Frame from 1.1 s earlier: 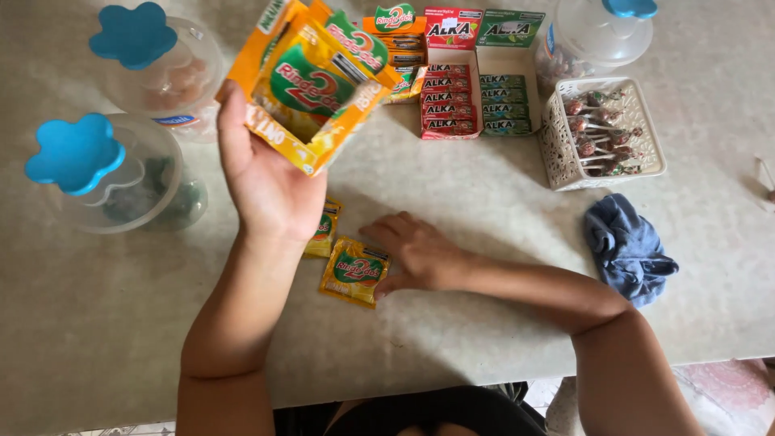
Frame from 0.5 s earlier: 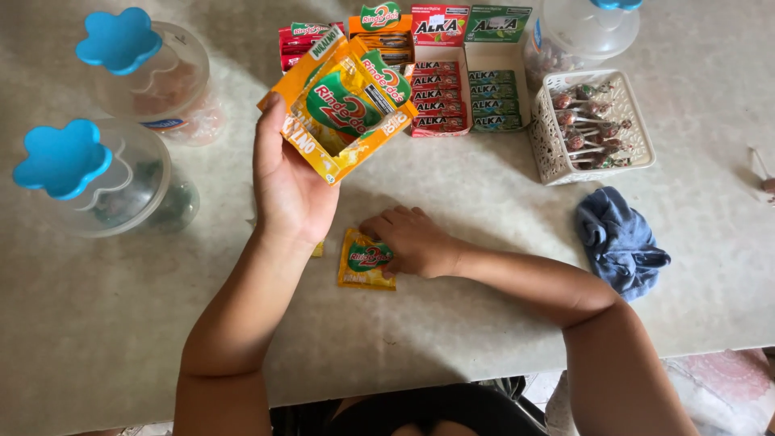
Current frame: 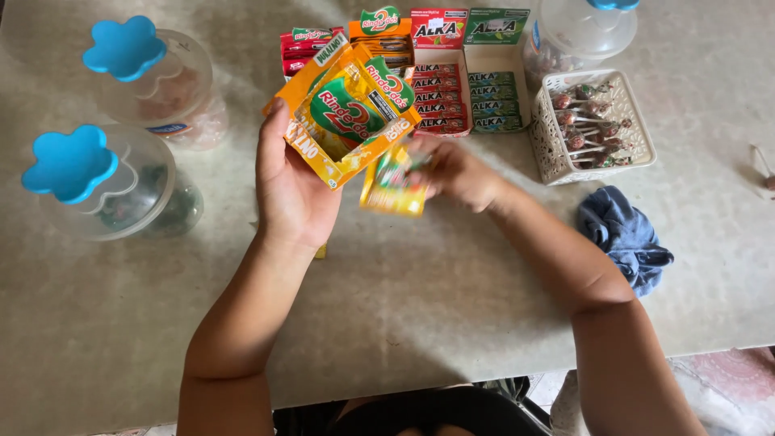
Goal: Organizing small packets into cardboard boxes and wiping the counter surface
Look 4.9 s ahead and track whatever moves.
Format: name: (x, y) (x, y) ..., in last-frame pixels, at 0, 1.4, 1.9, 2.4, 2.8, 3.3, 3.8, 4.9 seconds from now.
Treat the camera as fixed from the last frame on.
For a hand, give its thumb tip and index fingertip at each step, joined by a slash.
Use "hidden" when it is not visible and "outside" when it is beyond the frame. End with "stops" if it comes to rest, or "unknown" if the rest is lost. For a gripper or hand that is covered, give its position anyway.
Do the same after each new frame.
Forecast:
orange Rinde 2 cardboard display box: (348, 111) (399, 143) (278, 95) (300, 99) (334, 109) (385, 134) (386, 137) (323, 103)
yellow Rinde 2 drink packet: (396, 180) (398, 138) (280, 95) (301, 97) (336, 109) (381, 132) hidden hidden
yellow Rinde 2 drink packet: (321, 252) (321, 252) (321, 252) (323, 202) (455, 74) (439, 85) (367, 128) (269, 104)
yellow Rinde 2 drink packet: hidden (292, 200) (292, 200) (292, 200) (292, 200) (292, 200) (292, 200) (335, 231)
left hand: (279, 90)/(302, 84) (354, 128)/(359, 126) (195, 95)/(229, 48) (222, 91)/(259, 62) (274, 100)/(289, 88) (341, 121)/(348, 109) (342, 113)/(344, 108) (255, 100)/(284, 75)
right hand: (408, 179)/(399, 156) (458, 153)/(435, 99) (342, 244)/(335, 184) (329, 207)/(315, 181) (479, 79)/(472, 51) (450, 111)/(482, 44) (452, 129)/(413, 111) (333, 220)/(323, 193)

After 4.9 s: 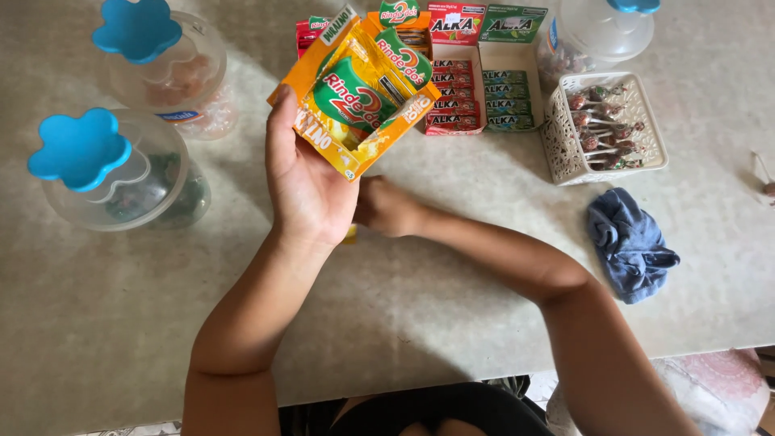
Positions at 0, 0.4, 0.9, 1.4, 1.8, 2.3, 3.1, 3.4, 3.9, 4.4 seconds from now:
orange Rinde 2 cardboard display box: (355, 97) (367, 100) (391, 114) (421, 142) (418, 143) (407, 129) (400, 172) stops
yellow Rinde 2 drink packet: (356, 96) (377, 99) (414, 108) (430, 138) hidden hidden hidden hidden hidden hidden
yellow Rinde 2 drink packet: (351, 228) (443, 128) (501, 80) (476, 105) (436, 135) (412, 131) (401, 192) (392, 195) hidden hidden
left hand: (288, 91)/(315, 66) (307, 82)/(326, 78) (346, 104)/(353, 93) (381, 126)/(377, 125) (383, 122)/(366, 116) (374, 112)/(354, 102) (392, 214)/(366, 143) (397, 210)/(368, 145) stops
right hand: (346, 216)/(335, 189) (460, 126)/(453, 97) (505, 98)/(516, 58) (471, 135)/(496, 81) (475, 184)/(452, 109) (456, 165)/(508, 95) (416, 207)/(428, 168) (413, 192)/(401, 190) (399, 182)/(404, 177) (384, 187)/(397, 167)

